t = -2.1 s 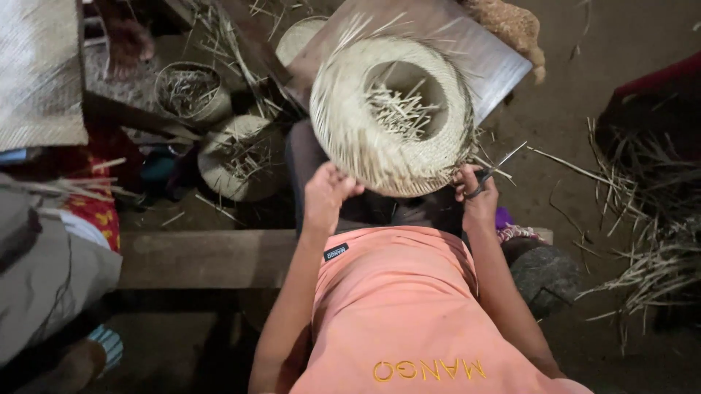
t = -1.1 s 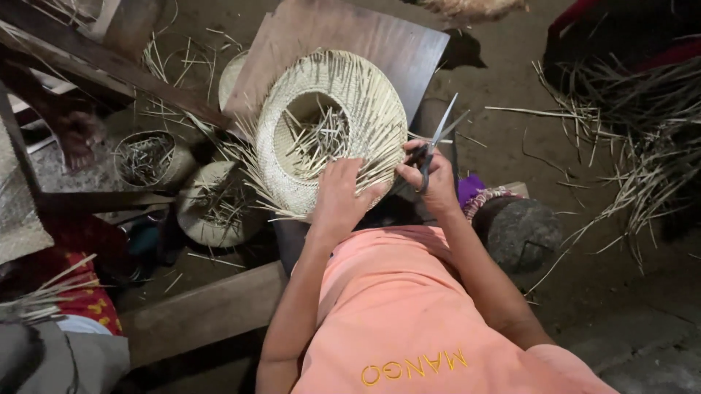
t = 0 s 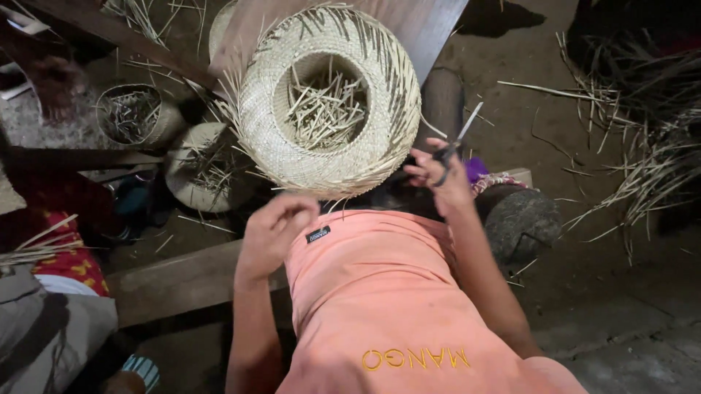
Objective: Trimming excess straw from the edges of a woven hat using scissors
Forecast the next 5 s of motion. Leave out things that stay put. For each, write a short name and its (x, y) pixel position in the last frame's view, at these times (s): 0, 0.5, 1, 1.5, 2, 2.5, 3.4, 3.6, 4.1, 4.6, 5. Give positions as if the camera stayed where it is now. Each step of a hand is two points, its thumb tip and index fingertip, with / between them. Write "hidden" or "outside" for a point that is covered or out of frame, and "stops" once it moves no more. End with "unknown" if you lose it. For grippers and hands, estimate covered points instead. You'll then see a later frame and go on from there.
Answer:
woven straw hat: (328, 102) (343, 108) (340, 101) (337, 95) (350, 90) (343, 84) (336, 80) (331, 73) (338, 69) stops
black-handled scissors: (452, 149) (450, 156) (440, 153) (443, 135) (452, 101) (446, 83) (443, 76) (453, 109) (402, 158) (396, 158) (393, 158)
left hand: (312, 214)/(320, 203) (380, 126)/(372, 131) (358, 138)/(355, 125) (353, 175)/(369, 164) (385, 153)/(369, 122) (375, 145)/(378, 135) (384, 114)/(374, 123) (385, 98)/(380, 109) (372, 83)/(375, 99) (375, 88)/(378, 102) (377, 95)/(382, 109)
right hand: (419, 159)/(430, 142) (408, 167)/(440, 140) (407, 166)/(426, 142) (405, 151)/(424, 127) (409, 117)/(436, 90) (406, 99)/(427, 70) (413, 90)/(423, 53) (422, 138)/(424, 106) (414, 190)/(370, 179) (419, 187)/(369, 186) (403, 191)/(366, 179)

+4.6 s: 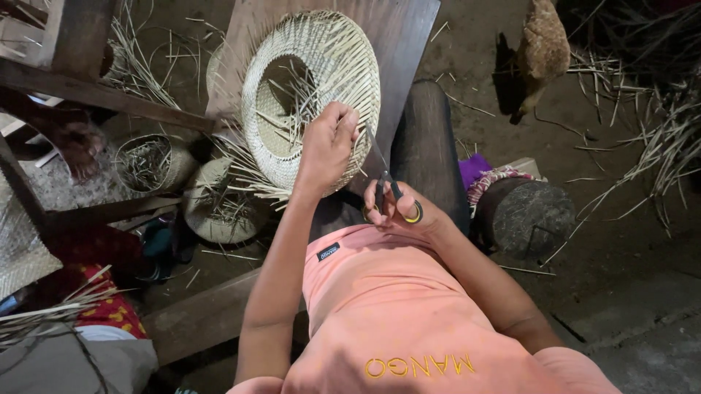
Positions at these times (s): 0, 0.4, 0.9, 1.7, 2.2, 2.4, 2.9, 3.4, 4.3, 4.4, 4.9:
black-handled scissors: (386, 174) (384, 173) (377, 170) (375, 177) (377, 171) (380, 173) (375, 172) (415, 162) (429, 113) (430, 113) (422, 113)
left hand: (353, 112)/(358, 124) (355, 119)/(363, 130) (353, 126)/(361, 137) (361, 127)/(369, 136) (358, 130)/(365, 138) (354, 130)/(362, 138) (351, 125)/(359, 135) (353, 116)/(360, 127) (360, 139)/(368, 143) (361, 143)/(365, 142) (369, 149)/(357, 156)
right hand: (410, 199)/(366, 204) (397, 205)/(362, 196) (379, 204)/(355, 188) (373, 210)/(358, 202) (384, 210)/(358, 196) (388, 211)/(357, 197) (383, 217)/(353, 195) (380, 198)/(386, 178) (388, 130)/(398, 118) (389, 131)/(398, 118) (381, 130)/(393, 116)

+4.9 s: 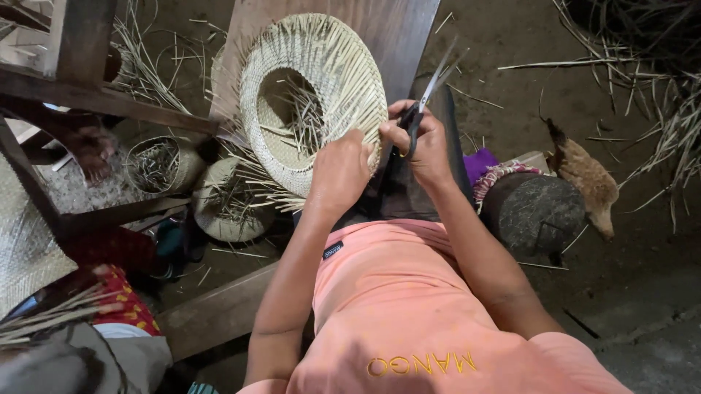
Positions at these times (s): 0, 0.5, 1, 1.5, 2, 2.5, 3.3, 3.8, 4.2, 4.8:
woven straw hat: (314, 107) (309, 98) (306, 98) (308, 99) (309, 100) (315, 101) (318, 100) (318, 99) (339, 104) (336, 108)
black-handled scissors: (422, 107) (394, 174) (385, 168) (383, 164) (382, 171) (381, 169) (379, 160) (382, 160) (476, 129) (460, 123)
left hand: (369, 146)/(358, 153) (356, 109)/(363, 125) (353, 113)/(362, 130) (355, 118)/(363, 134) (359, 124)/(367, 137) (359, 127)/(367, 138) (364, 128)/(374, 141) (363, 128)/(373, 141) (360, 129)/(365, 139) (341, 117)/(341, 106)
right hand: (380, 126)/(392, 111) (397, 210)/(368, 194) (396, 199)/(367, 193) (399, 197)/(367, 189) (397, 208)/(366, 196) (398, 202)/(357, 189) (396, 193)/(362, 187) (391, 189)/(370, 191) (439, 131)/(441, 133) (428, 124)/(438, 115)

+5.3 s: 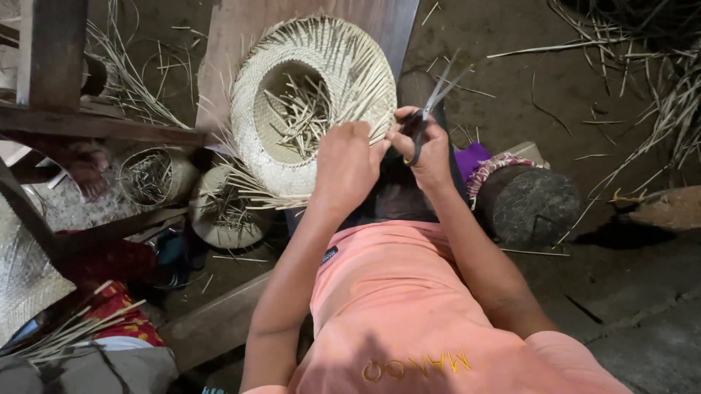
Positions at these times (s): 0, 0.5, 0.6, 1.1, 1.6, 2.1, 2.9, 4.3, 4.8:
woven straw hat: (313, 109) (308, 108) (307, 108) (299, 101) (297, 100) (300, 101) (300, 98) (301, 98) (310, 98)
black-handled scissors: (424, 115) (404, 119) (407, 114) (379, 165) (379, 166) (368, 156) (369, 148) (373, 142) (385, 148)
left hand: (387, 144)/(367, 135) (366, 133)/(352, 141) (362, 125)/(353, 137) (342, 104)/(343, 120) (339, 104)/(342, 119) (341, 106)/(344, 120) (345, 111)/(352, 129) (350, 113)/(352, 134) (343, 112)/(351, 130)
right hand: (386, 133)/(399, 111) (366, 144)/(380, 116) (369, 145)/(384, 114) (392, 188)/(353, 190) (399, 186)/(354, 193) (371, 192)/(346, 182) (375, 177)/(354, 173) (385, 163)/(363, 173) (383, 176)/(372, 173)

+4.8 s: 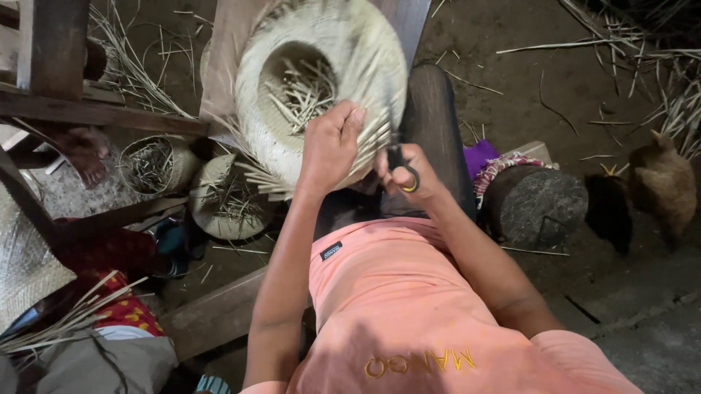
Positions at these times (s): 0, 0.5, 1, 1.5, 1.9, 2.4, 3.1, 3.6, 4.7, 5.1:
woven straw hat: (320, 93) (325, 90) (327, 94) (329, 106) (323, 109) (324, 109) (320, 113) stops
black-handled scissors: (394, 146) (451, 119) (459, 61) (445, 104) (432, 121) (418, 180) (401, 165) (400, 162) stops
left hand: (354, 108)/(361, 127) (330, 101)/(330, 112) (329, 119)/(327, 113) (369, 109)/(363, 149) (398, 127)/(390, 143) (376, 108)/(384, 135) (377, 126)/(384, 154) (380, 131)/(385, 158) (383, 136)/(386, 162) (384, 140)/(386, 167)
right hand: (392, 175)/(380, 171) (444, 135)/(421, 133) (429, 68)/(429, 56) (408, 126)/(416, 104) (392, 150)/(404, 121) (431, 215)/(391, 208) (418, 193)/(384, 191) (419, 190)/(385, 190) (418, 189)/(390, 193) (424, 186)/(389, 193)

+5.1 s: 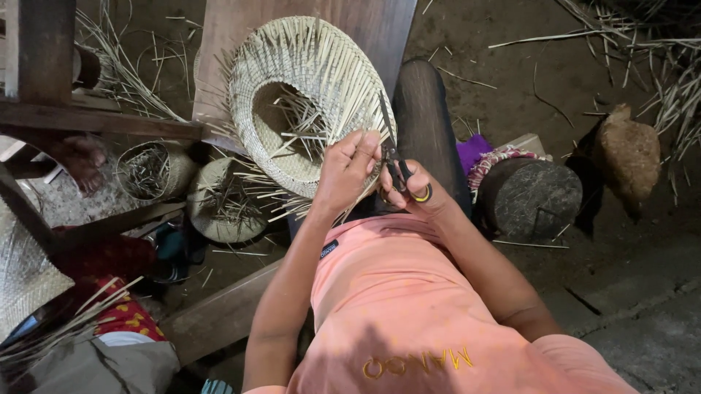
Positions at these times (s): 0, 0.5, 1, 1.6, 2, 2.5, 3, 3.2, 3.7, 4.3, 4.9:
black-handled scissors: (392, 152) (393, 153) (394, 153) (396, 155) (398, 157) (458, 111) (436, 101) (437, 103) (427, 115) (419, 128) (416, 131)
left hand: (374, 134)/(378, 161) (375, 137)/(379, 163) (378, 138)/(380, 165) (379, 139)/(382, 164) (380, 140)/(382, 165) (372, 142)/(375, 164) (306, 147)/(307, 161) (300, 123)/(294, 139) (343, 124)/(344, 164) (324, 63)/(372, 152) (371, 144)/(356, 152)
right hand: (416, 179)/(383, 188) (419, 180)/(383, 189) (415, 178)/(386, 186) (419, 178)/(387, 186) (416, 182)/(388, 188) (417, 134)/(419, 113) (397, 132)/(405, 110) (398, 135)/(406, 114) (381, 160)/(392, 134) (384, 162)/(389, 137) (380, 164)/(387, 139)

